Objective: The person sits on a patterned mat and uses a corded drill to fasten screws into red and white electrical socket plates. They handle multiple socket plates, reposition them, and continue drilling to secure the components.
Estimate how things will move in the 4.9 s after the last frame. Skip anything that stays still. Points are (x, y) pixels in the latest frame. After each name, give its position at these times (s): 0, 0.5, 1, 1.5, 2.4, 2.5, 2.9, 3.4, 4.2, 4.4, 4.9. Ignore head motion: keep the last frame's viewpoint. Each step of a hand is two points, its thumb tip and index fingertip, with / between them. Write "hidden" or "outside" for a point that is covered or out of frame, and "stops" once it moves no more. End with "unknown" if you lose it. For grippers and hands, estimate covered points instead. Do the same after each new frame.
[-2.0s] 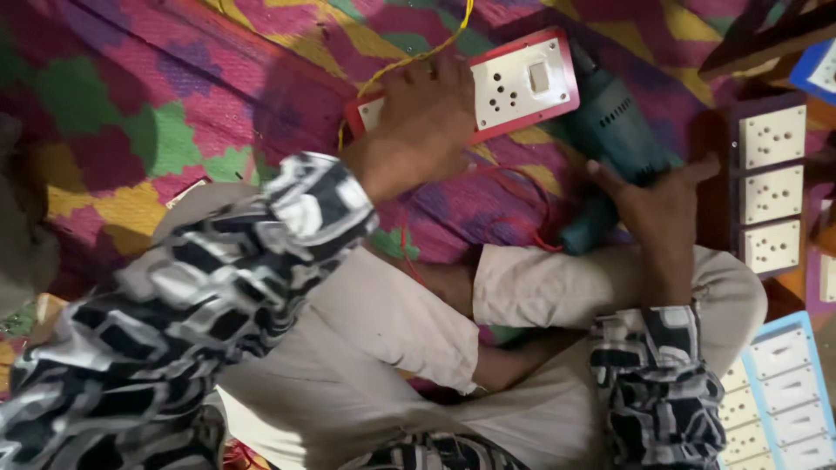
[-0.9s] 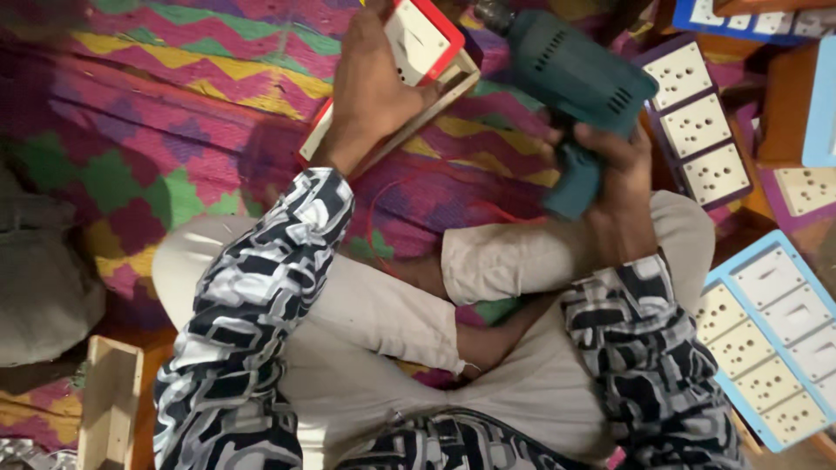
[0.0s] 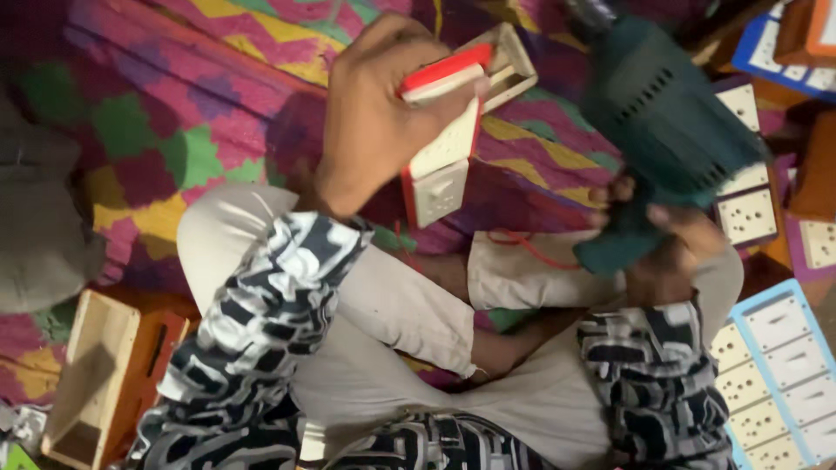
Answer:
red and white socket plate: (444, 141) (423, 122) (427, 148) (421, 169) (425, 195) (427, 198) (429, 210) (429, 219) (422, 217) (419, 213) (408, 210)
teal corded drill: (660, 117) (591, 179) (587, 199) (573, 224) (569, 263) (572, 264) (563, 276) (559, 286) (537, 298) (546, 306) (506, 316)
left hand: (473, 81)/(442, 55) (420, 40)/(406, 50) (411, 64)/(414, 100) (399, 88)/(407, 106) (405, 127)/(413, 134) (408, 132)/(413, 140) (407, 148)/(418, 151) (402, 158)/(424, 156) (396, 162)/(404, 164) (389, 159)/(405, 157) (378, 157)/(390, 148)
right hand: (655, 209)/(631, 170) (589, 269)/(597, 186) (576, 288)/(612, 206) (559, 302)/(605, 218) (560, 328)/(610, 244) (563, 332)/(609, 248) (549, 340)/(604, 270) (546, 349)/(599, 280) (538, 362)/(584, 297) (535, 359)/(585, 322) (527, 383)/(549, 322)

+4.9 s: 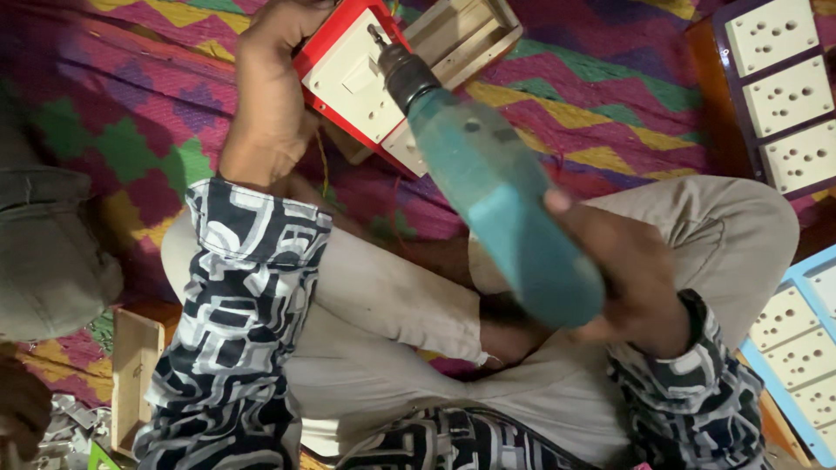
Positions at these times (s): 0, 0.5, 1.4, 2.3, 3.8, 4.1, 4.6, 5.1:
red and white socket plate: (370, 91) (365, 102) (374, 101) (374, 93) (388, 125) (394, 152) (403, 195) (395, 165)
teal corded drill: (496, 196) (476, 214) (577, 167) (577, 156) (581, 209) (570, 225) (547, 264) (562, 247)
left hand: (313, 13)/(328, 1) (319, 29)/(332, 26) (290, 19)/(314, 23) (271, 2)/(314, 14) (325, 58)/(335, 56) (339, 91)/(362, 91) (355, 152)/(382, 154) (343, 109)/(379, 114)
right hand: (535, 286)/(554, 192) (526, 266)/(492, 253) (574, 263)/(587, 183) (574, 260)/(632, 176) (586, 288)/(635, 177) (576, 295)/(620, 203) (531, 314)/(576, 248) (545, 298)/(580, 235)

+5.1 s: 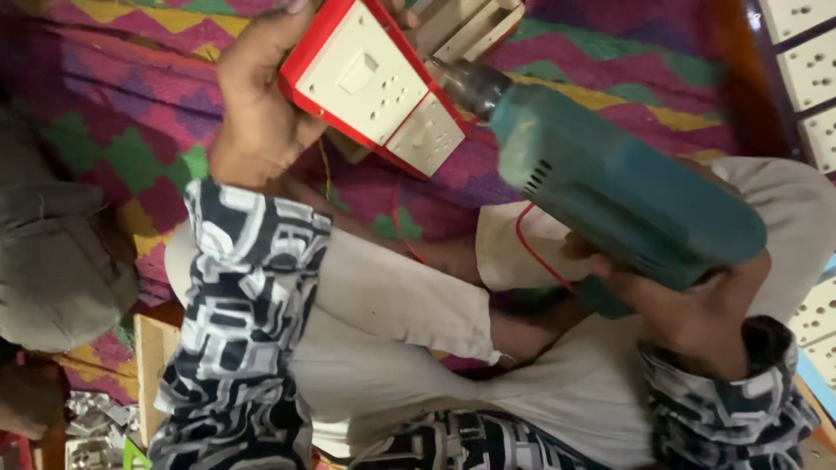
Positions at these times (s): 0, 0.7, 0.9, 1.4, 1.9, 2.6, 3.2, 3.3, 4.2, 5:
red and white socket plate: (379, 91) (375, 108) (373, 108) (377, 103) (366, 106) (374, 110) (376, 108) (377, 106) (404, 97) (394, 95)
teal corded drill: (614, 183) (571, 201) (563, 205) (572, 198) (567, 213) (545, 223) (496, 244) (500, 241) (579, 234) (613, 187)
left hand: (300, 7)/(353, 18) (273, 30)/(331, 55) (271, 23)/(331, 51) (283, 29)/(346, 64) (292, 47)/(347, 72) (302, 45)/(356, 73) (310, 52)/(362, 82) (311, 51)/(363, 82) (359, 33)/(361, 89) (345, 20)/(333, 63)
right hand: (590, 258)/(643, 161) (566, 267)/(601, 188) (565, 271)/(597, 198) (567, 264)/(605, 185) (565, 280)/(602, 196) (549, 288)/(578, 205) (534, 304)/(538, 226) (532, 297)/(538, 222) (571, 276)/(611, 213) (602, 261)/(628, 202)

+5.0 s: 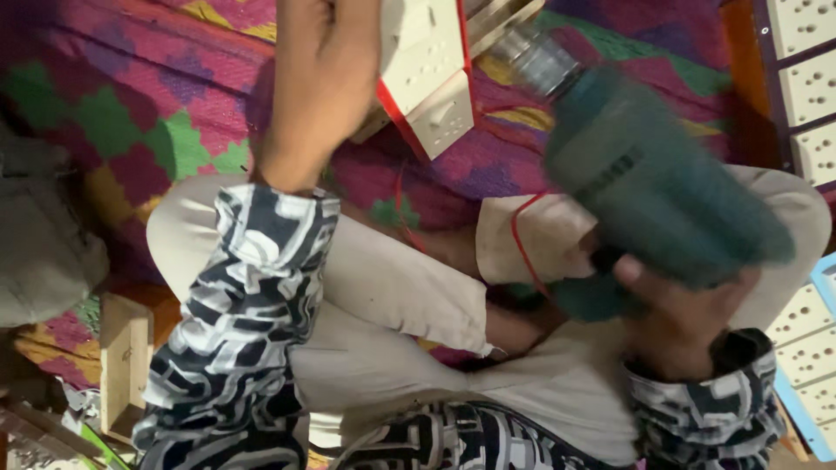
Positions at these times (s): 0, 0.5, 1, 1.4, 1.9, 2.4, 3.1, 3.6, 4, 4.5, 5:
red and white socket plate: (425, 65) (407, 83) (408, 89) (414, 99) (453, 93) (453, 91) (464, 92) (459, 102) (386, 90) (440, 79) (502, 182)
teal corded drill: (653, 183) (660, 98) (659, 101) (627, 107) (629, 111) (629, 111) (629, 111) (629, 111) (626, 91) (628, 56) (630, 60)
left hand: outside/(361, 23) outside/(387, 12) outside/(404, 10) (399, 6)/(414, 34) (455, 31)/(488, 7) (447, 37)/(479, 27) (463, 34)/(489, 35) (455, 31)/(479, 25) outside (440, 31)/(450, 20) (581, 290)/(578, 218)
right hand: (637, 259)/(664, 199) (655, 134)/(632, 117) (649, 136)/(630, 121) (578, 171)/(613, 150) (412, 140)/(482, 63) (421, 145)/(484, 57) (433, 134)/(488, 52) (452, 158)/(514, 85) (587, 145)/(639, 137) (590, 102)/(667, 60) (593, 108)/(621, 86)

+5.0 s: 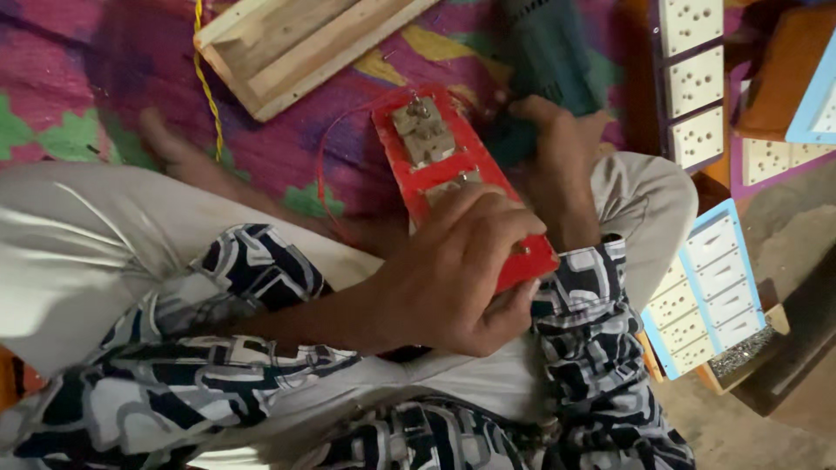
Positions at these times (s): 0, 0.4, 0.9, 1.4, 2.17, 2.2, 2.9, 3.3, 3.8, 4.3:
red and white socket plate: (457, 183) (464, 183) (327, 3) (303, 10) (296, 16) (299, 17) (414, 71) (395, 64) (391, 59) (389, 55)
teal corded drill: (551, 59) (562, 53) (551, 141) (515, 153) (505, 178) (505, 182) (594, 250) (563, 261) (571, 247) (565, 253)
left hand: (531, 282)/(535, 221) (530, 218)/(513, 187) outside outside outside outside outside outside outside outside
right hand: (519, 102)/(540, 80) (531, 98)/(543, 73) (503, 216)/(539, 104) (481, 235)/(538, 145) (485, 246)/(552, 159) (485, 247)/(554, 162) (547, 268)/(599, 185) (559, 293)/(603, 216) (568, 283)/(602, 210) (572, 281)/(599, 212)

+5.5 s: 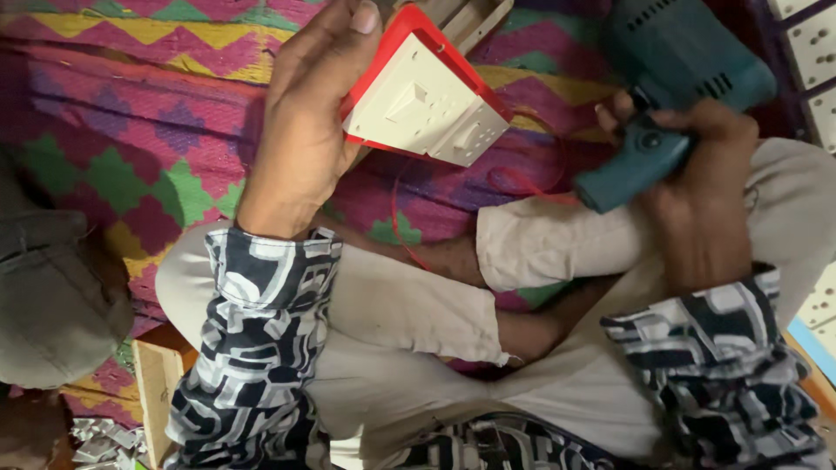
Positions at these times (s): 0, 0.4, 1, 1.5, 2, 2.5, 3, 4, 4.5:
red and white socket plate: (425, 102) (425, 115) (447, 138) (459, 161) (475, 145) (489, 124) (493, 112) (489, 118) (415, 58)
teal corded drill: (679, 65) (695, 34) outside stops
left hand: (365, 12)/(388, 28) (378, 43)/(404, 37) (443, 78)/(463, 64) (474, 67)/(454, 64) (472, 45)/(456, 14) (476, 9)/outside (466, 65)/(457, 45) (462, 64)/(458, 63) (385, 32)/(398, 42)
right hand: (661, 113)/(652, 65) (671, 69)/(726, 51) (407, 197)/(481, 61) (417, 222)/(485, 93) (430, 208)/(507, 75) (440, 192)/(511, 72) (450, 182)/(525, 52) (448, 188)/(529, 66) (489, 138)/(504, 39)

